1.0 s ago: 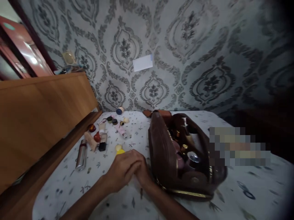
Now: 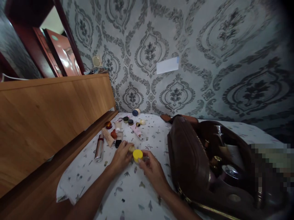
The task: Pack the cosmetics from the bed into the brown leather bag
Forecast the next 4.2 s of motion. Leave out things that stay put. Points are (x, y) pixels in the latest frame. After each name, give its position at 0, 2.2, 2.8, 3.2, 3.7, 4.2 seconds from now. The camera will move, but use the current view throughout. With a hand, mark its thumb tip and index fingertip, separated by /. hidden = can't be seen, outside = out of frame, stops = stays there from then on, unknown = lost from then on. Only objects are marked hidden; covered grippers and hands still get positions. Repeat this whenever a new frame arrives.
orange bottle with silver top: (113, 134) (118, 130) (141, 148) (140, 148) (139, 150) (141, 151)
left hand: (131, 154)/(135, 147) (120, 131)/(117, 128) (140, 147)/(138, 142) (136, 144)/(137, 143) (133, 143)/(136, 143) (135, 143)/(133, 138)
right hand: (140, 159)/(139, 153) (142, 162)/(141, 153) (148, 151)/(145, 155) (144, 153)/(144, 152) (141, 155)/(140, 150) (140, 158)/(142, 150)

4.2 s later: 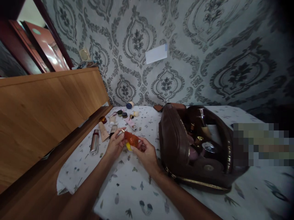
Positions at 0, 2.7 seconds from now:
orange bottle with silver top: (132, 139) (147, 127)
left hand: (126, 133)/(125, 128) (142, 117)/(137, 119)
right hand: (131, 145)/(134, 139) (133, 150)/(134, 145)

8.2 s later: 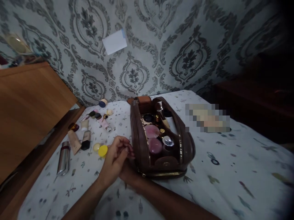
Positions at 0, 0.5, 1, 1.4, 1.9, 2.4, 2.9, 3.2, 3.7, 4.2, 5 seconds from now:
beige foundation bottle: (87, 136) (87, 136) (87, 136) (87, 136) (87, 136) (95, 139) (106, 143) (110, 148) stops
black foundation cap: (85, 145) (85, 145) (85, 145) hidden hidden hidden (89, 144) (94, 146) (78, 140) (91, 140) (94, 144)
left hand: (131, 145)/(129, 145) (127, 153)/(127, 151) (113, 148)/(115, 147) (83, 140)/(81, 137) (83, 145)/(82, 140) unknown

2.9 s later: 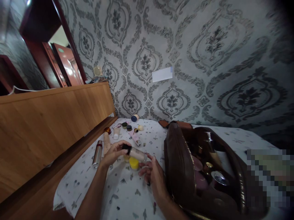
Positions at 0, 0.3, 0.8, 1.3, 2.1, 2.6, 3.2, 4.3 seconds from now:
beige foundation bottle: (138, 155) (142, 161) (141, 160) (142, 160) (142, 161) stops
black foundation cap: (127, 149) (131, 153) (121, 142) (129, 147) (132, 151) (132, 152) (133, 153) (135, 154)
left hand: (128, 151)/(130, 146) (133, 157)/(135, 152) (117, 138)/(121, 138) (125, 140)/(130, 149) (130, 147)/(134, 149) (132, 150)/(134, 149) (136, 154)/(137, 151) (138, 154)/(139, 154)
right hand: (152, 155)/(145, 154) (140, 160)/(140, 158) (142, 160)/(141, 166) (145, 158)/(144, 169) (144, 158)/(144, 169) (143, 158)/(142, 166) (142, 161)/(143, 165) (148, 158)/(144, 168)

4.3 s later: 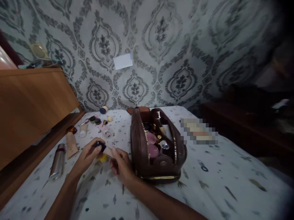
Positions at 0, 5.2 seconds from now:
left hand: (102, 146)/(105, 144) (166, 152)/(160, 144)

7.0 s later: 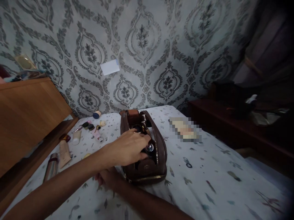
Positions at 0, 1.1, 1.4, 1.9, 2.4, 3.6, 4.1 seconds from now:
left hand: (146, 155)/(146, 147) (82, 151)/(84, 156) (78, 158)/(80, 160) (95, 135)/(97, 132) (89, 134)/(90, 134) (103, 125)/(102, 123) (97, 121)/(97, 120)
right hand: (95, 165)/(97, 179) (88, 165)/(92, 173) (84, 171)/(90, 177) (87, 155)/(92, 163) (92, 152)/(96, 161) (94, 152)/(96, 162) (95, 151)/(97, 162)

